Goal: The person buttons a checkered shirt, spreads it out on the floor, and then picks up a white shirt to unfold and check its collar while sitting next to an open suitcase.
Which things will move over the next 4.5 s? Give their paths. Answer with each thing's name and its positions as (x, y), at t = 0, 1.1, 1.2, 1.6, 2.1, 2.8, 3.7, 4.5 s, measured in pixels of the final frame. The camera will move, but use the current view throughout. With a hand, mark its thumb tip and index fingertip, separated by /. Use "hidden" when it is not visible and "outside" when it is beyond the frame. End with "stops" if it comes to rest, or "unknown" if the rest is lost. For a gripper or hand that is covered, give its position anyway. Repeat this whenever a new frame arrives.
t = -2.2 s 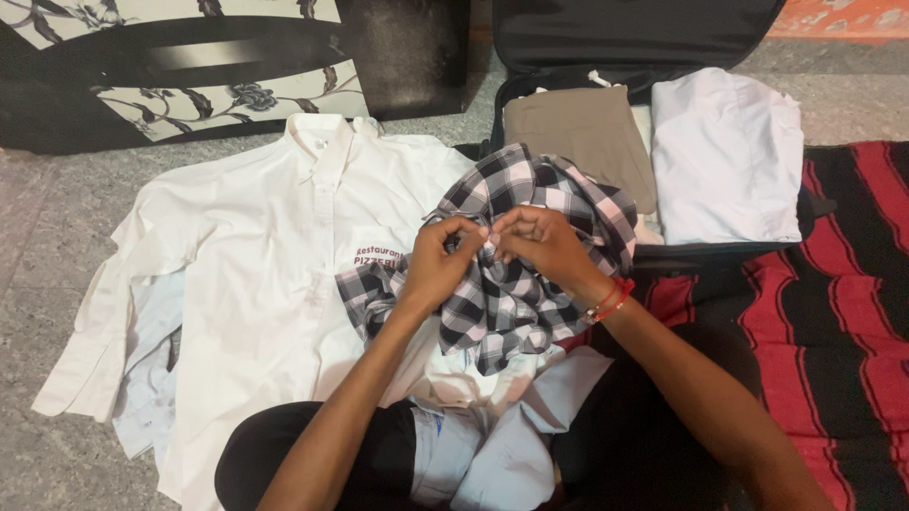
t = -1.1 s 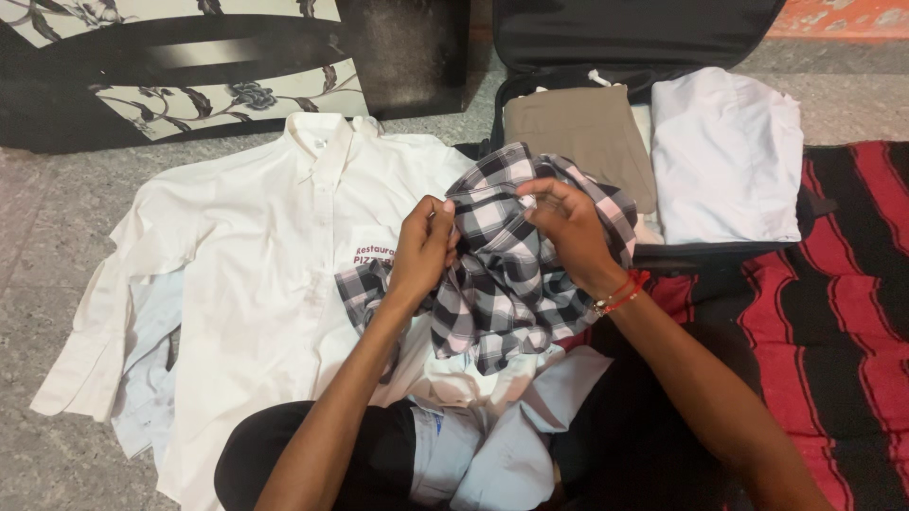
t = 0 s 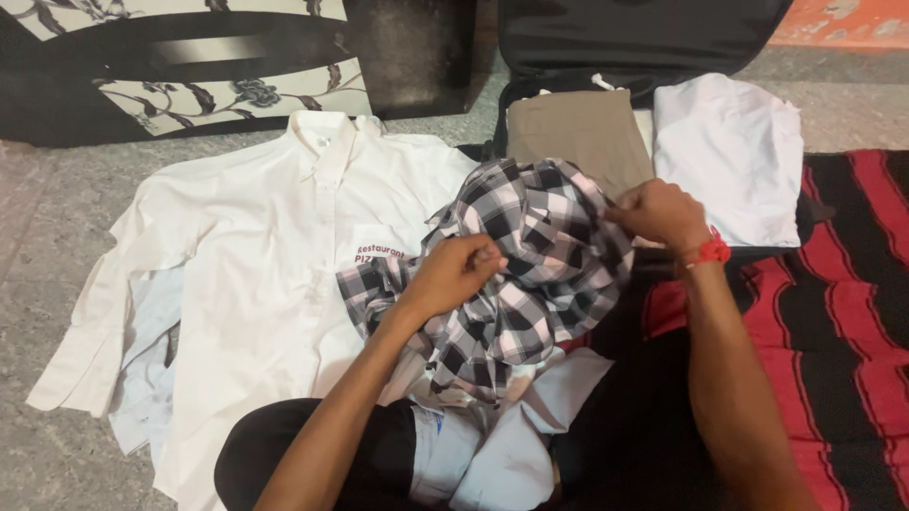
black and pink checkered shirt: (508, 270) (446, 277) (444, 275) (448, 255) (451, 254) (459, 268) (454, 270) (453, 274)
left hand: (505, 264)/(490, 266) (432, 191)/(450, 208) (434, 193)/(457, 194) (507, 259)/(497, 228) (458, 234)/(515, 234) (421, 190)/(450, 209) (450, 203)/(461, 204) (487, 235)/(480, 236)
right hand: (608, 208)/(631, 216) (486, 265)/(495, 247) (492, 246)/(486, 238) (570, 169)/(551, 157) (537, 199)/(537, 177) (547, 205)/(550, 228) (546, 192)/(543, 185) (507, 229)/(504, 218)

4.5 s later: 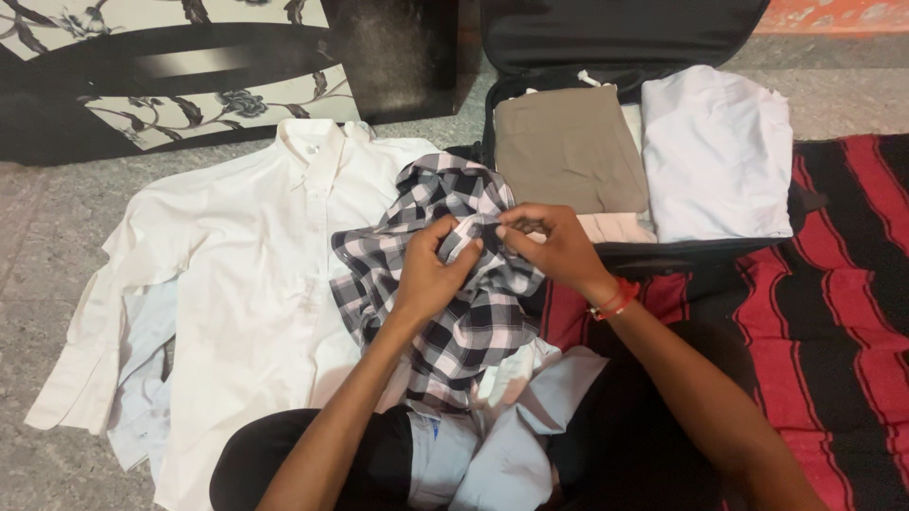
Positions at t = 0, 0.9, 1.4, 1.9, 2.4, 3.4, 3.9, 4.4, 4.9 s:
left hand: (481, 242)/(473, 243) (491, 258)/(477, 239) (478, 249)/(480, 231) (481, 245)/(480, 234) (473, 244)/(479, 243) (471, 235)/(484, 245) (472, 234)/(478, 241) (476, 239)/(484, 246) (490, 245)/(487, 246)
right hand: (500, 235)/(497, 224) (499, 249)/(499, 233) (502, 242)/(497, 244) (491, 247)/(490, 249) (485, 253)/(489, 254) (493, 246)/(491, 243) (483, 254)/(488, 237) (490, 252)/(492, 242) (496, 231)/(493, 226)

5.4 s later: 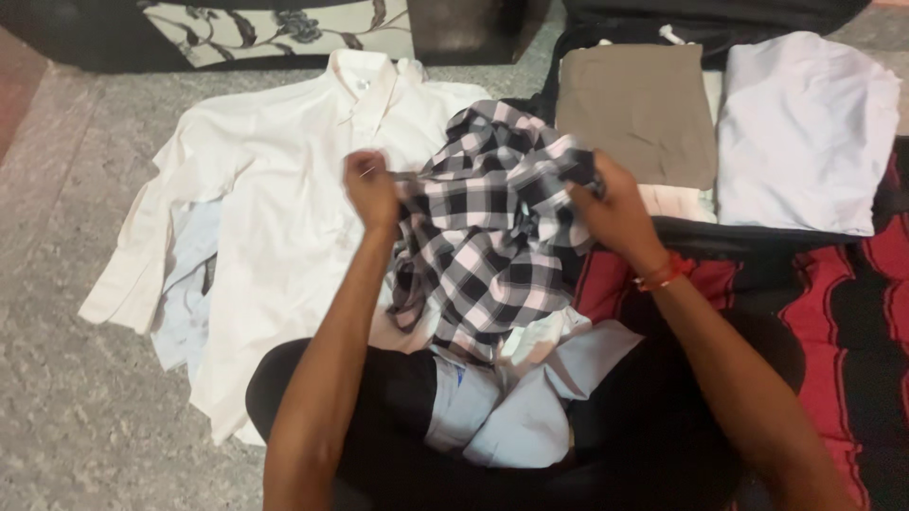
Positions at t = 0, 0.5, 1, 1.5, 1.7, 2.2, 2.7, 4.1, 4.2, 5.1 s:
black and pink checkered shirt: (486, 230) (482, 233) (512, 226) (519, 225) (520, 227) (516, 228) (521, 232) (517, 234) stops
left hand: (379, 156)/(375, 153) (381, 177)/(378, 181) (521, 193)/(524, 182) (545, 190)/(561, 165) (537, 194)/(531, 171) (539, 195)/(531, 185) (530, 191)/(529, 187) (520, 191)/(529, 213) (522, 192)/(527, 215) (524, 217)/(517, 204)
right hand: (567, 186)/(567, 168) (575, 180)/(580, 146) (563, 190)/(539, 163) (577, 183)/(552, 169) (585, 181)/(556, 173) (555, 201)/(582, 164) (551, 199)/(568, 175) (546, 208)/(549, 190) (550, 207)/(550, 192) (550, 217)/(545, 207)

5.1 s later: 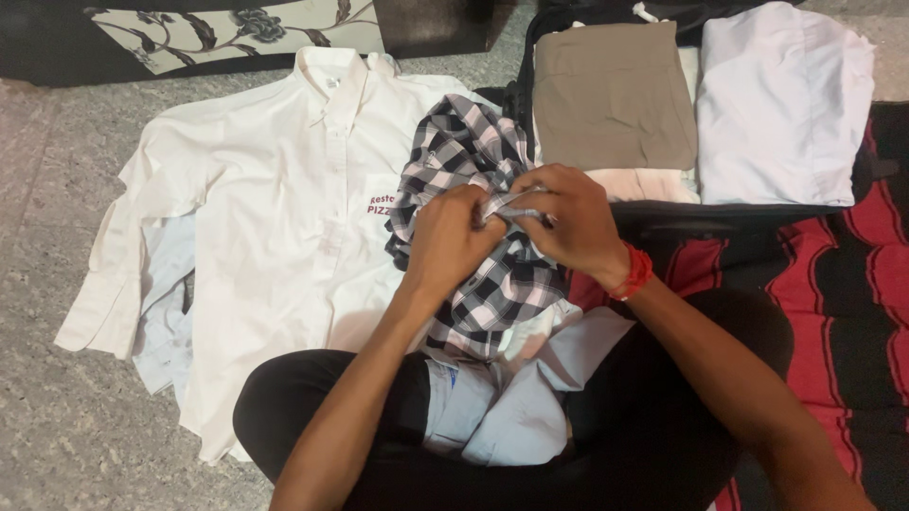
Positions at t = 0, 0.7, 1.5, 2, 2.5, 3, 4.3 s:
black and pink checkered shirt: (483, 238) (483, 240) (480, 238) (467, 236) (465, 238) (466, 252) (502, 254)
left hand: (494, 218)/(485, 206) (497, 210)/(498, 205) (471, 189)/(479, 192) (467, 196)/(462, 206) (457, 257)/(446, 254) (469, 218)/(459, 210) (491, 210)/(501, 195)
right hand: (519, 217)/(513, 207) (520, 210)/(516, 196) (509, 220)/(517, 212) (548, 174)/(529, 168) (484, 249)/(483, 205) (495, 238)/(490, 236) (601, 137)/(620, 108)

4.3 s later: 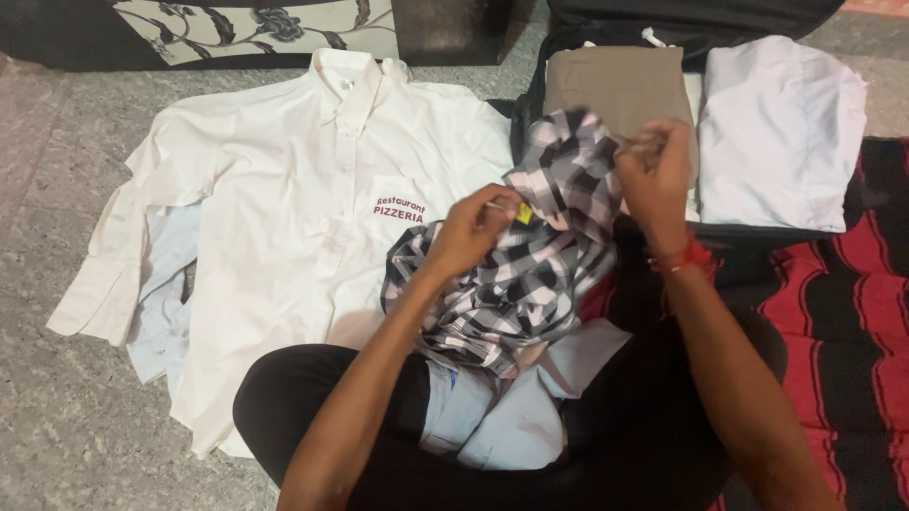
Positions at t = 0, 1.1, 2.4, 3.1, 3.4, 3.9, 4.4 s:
black and pink checkered shirt: (514, 263) (527, 253) (517, 254) (513, 258) (512, 259) (477, 223) (463, 196)
left hand: (506, 218)/(517, 204) (502, 223)/(498, 209) (484, 197)/(492, 175) (506, 206)/(497, 190) (495, 188)/(490, 172) (486, 58)/outside (406, 145)/(379, 117)
right hand: (621, 153)/(641, 127) (627, 148)/(633, 122) (578, 206)/(535, 182) (555, 238)/(531, 202) (564, 222)/(546, 186) (519, 110)/(530, 68) (473, 23)/(466, 8)

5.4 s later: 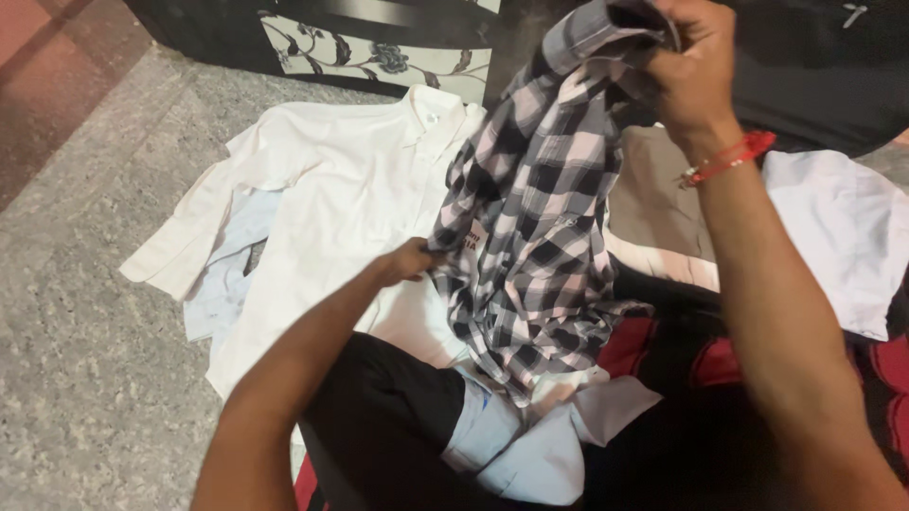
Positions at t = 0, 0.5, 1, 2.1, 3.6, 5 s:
black and pink checkered shirt: (540, 213) (454, 232) (429, 265) (433, 209) (422, 236) (411, 228)
left hand: (443, 255)/(439, 253) (160, 218)/(170, 215) (191, 242)/(183, 249) (325, 212)/(300, 209) (288, 341)/(299, 336) (355, 414)/(359, 394)
right hand: (622, 52)/(617, 15) (551, 124)/(564, 111) (472, 174)/(471, 168) (469, 206)/(472, 187) (478, 374)/(472, 353) (570, 183)/(571, 185)

